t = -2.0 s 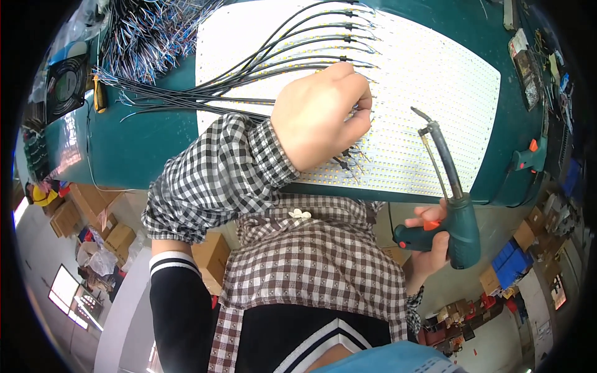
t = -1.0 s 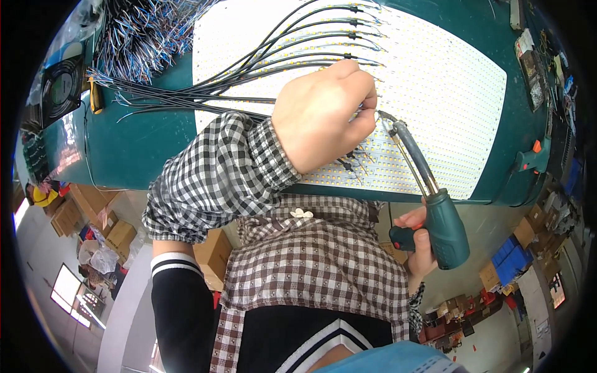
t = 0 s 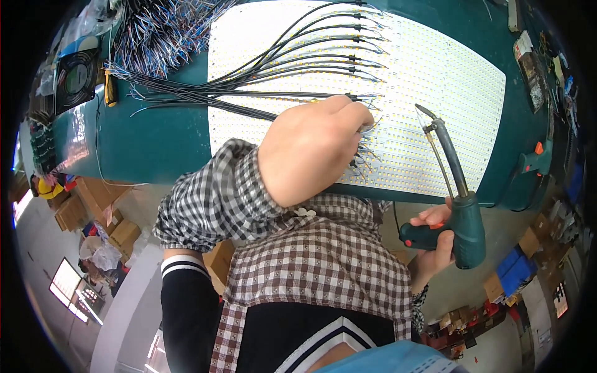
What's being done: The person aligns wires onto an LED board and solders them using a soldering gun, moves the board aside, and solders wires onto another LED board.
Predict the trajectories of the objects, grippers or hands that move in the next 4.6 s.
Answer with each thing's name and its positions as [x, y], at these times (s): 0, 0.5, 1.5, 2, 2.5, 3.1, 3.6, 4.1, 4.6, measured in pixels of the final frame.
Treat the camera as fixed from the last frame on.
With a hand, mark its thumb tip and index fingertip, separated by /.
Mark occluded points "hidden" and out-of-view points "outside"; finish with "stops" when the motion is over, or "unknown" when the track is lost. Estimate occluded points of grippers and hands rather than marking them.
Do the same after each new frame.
green soldering gun: [465, 224] [465, 227] [449, 234] [443, 232] [445, 233] [458, 230] [459, 231] [523, 226] [484, 227]
left hand: [350, 134]/[359, 123] [364, 126]/[366, 118] stops
right hand: [450, 235]/[449, 195] [449, 237]/[449, 199] [429, 244]/[426, 217] [418, 240]/[417, 216] [422, 240]/[426, 205] [443, 238]/[442, 202] [441, 240]/[444, 205] [531, 227]/[520, 185] [485, 238]/[472, 198]

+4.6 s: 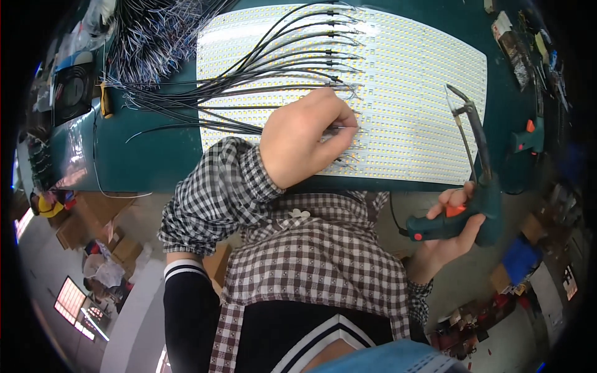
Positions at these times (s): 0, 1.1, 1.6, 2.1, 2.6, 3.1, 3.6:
green soldering gun: [483, 207] [442, 226] [435, 228] [432, 226] [438, 229] [455, 224] [454, 230]
left hand: [347, 133]/[345, 127] [347, 126]/[347, 122] [347, 125]/[346, 121] [347, 124]/[347, 122] [347, 125]/[346, 122] [324, 158]/[330, 146] [340, 140]/[345, 135]
right hand: [485, 218]/[467, 179] [423, 238]/[418, 210] [411, 238]/[408, 221] [407, 236]/[407, 211] [417, 237]/[417, 203] [435, 232]/[438, 198] [436, 238]/[438, 204]

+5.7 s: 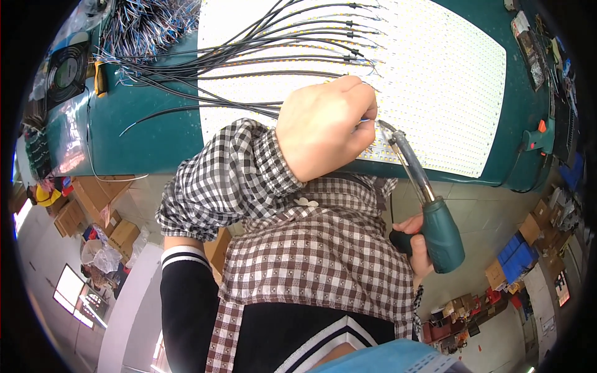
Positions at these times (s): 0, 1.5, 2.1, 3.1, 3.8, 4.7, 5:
green soldering gun: [440, 229] [460, 237] [458, 239] [440, 239] [445, 237] [454, 244] [452, 246]
left hand: [362, 120]/[363, 113] [349, 142]/[356, 135] [364, 140]/[365, 133] [369, 137]/[369, 132] [370, 132]/[371, 127] [367, 154]/[373, 149] [364, 159]/[368, 155]
right hand: [416, 238]/[416, 210] [442, 243]/[446, 208] [440, 244]/[439, 213] [418, 247]/[419, 216] [426, 244]/[428, 211] [437, 254]/[439, 218] [435, 256]/[438, 220]

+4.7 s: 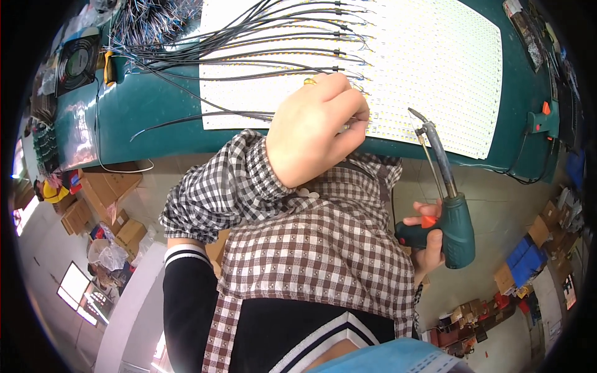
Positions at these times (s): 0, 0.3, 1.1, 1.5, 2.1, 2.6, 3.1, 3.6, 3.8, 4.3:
green soldering gun: [456, 225] [454, 227] [442, 243] [439, 245] [433, 239] [404, 251] [398, 249] [398, 250] [399, 250] [426, 247]
left hand: [355, 123]/[359, 117] [352, 128]/[355, 123] [357, 139]/[357, 133] [358, 142]/[357, 136] [349, 151]/[343, 147] [315, 145]/[312, 140] [312, 146]/[311, 142] unknown
right hand: [438, 234]/[439, 198] [436, 236]/[438, 201] [419, 253]/[418, 228] [416, 255]/[417, 230] [409, 241]/[408, 228] [380, 258]/[382, 231] [367, 258]/[370, 239] [366, 257]/[370, 239] [367, 257]/[372, 239] [413, 259]/[409, 220]

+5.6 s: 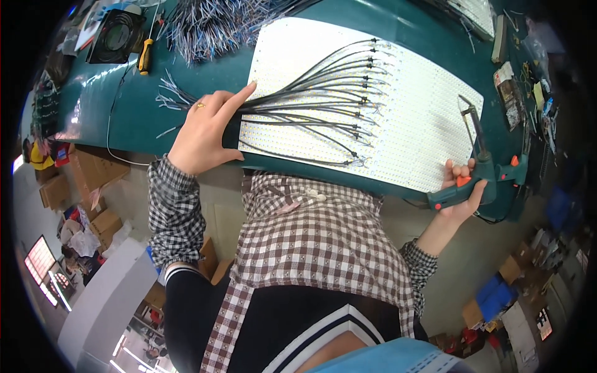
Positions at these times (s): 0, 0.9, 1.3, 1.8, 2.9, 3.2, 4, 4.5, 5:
green soldering gun: [482, 175] [486, 174] [484, 159] [487, 160] hidden hidden [500, 145] stops
white LED board: [368, 105] [333, 102] [331, 106] [313, 118] [114, 80] [118, 85] [104, 73] stops
white LED board: hidden [409, 91] [409, 91] [409, 91] [409, 91] [409, 91] [408, 74] [410, 79] [410, 79]
bunch of black wires: [280, 103] [233, 123] [246, 119] [222, 150] [71, 105] [81, 103] [87, 82] stops
left hand: [236, 152]/[254, 88] [192, 143]/[184, 132] [225, 152]/[220, 149] [233, 182]/[226, 159] [66, 137]/[73, 131] [88, 109]/[81, 124] [343, 131]/[358, 76] outside outside
right hand: [485, 184]/[471, 161] [489, 181]/[474, 157] [491, 165]/[473, 140] [498, 167]/[484, 141] [492, 150]/[482, 135] [491, 154]/[480, 140] [504, 148]/[492, 128] [500, 147]/[487, 128] [504, 150]/[490, 131]

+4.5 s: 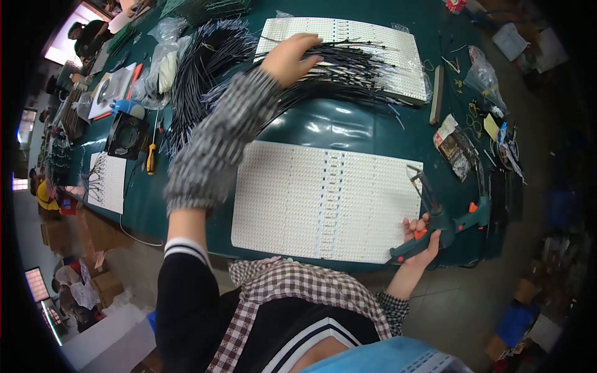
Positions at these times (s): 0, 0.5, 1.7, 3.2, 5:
green soldering gun: [438, 226] [443, 224] [447, 225] [455, 193] [397, 229]
bunch of black wires: hidden [313, 57] [293, 196] [300, 206] [300, 206]
left hand: [317, 65]/[318, 44] [317, 56]/[319, 46] [292, 200]/[298, 191] [325, 162]/[324, 158] [331, 166]/[328, 162]
right hand: [440, 232]/[425, 217] [444, 233]/[430, 217] [450, 230]/[437, 212] [452, 203]/[439, 180] [377, 236]/[378, 229]

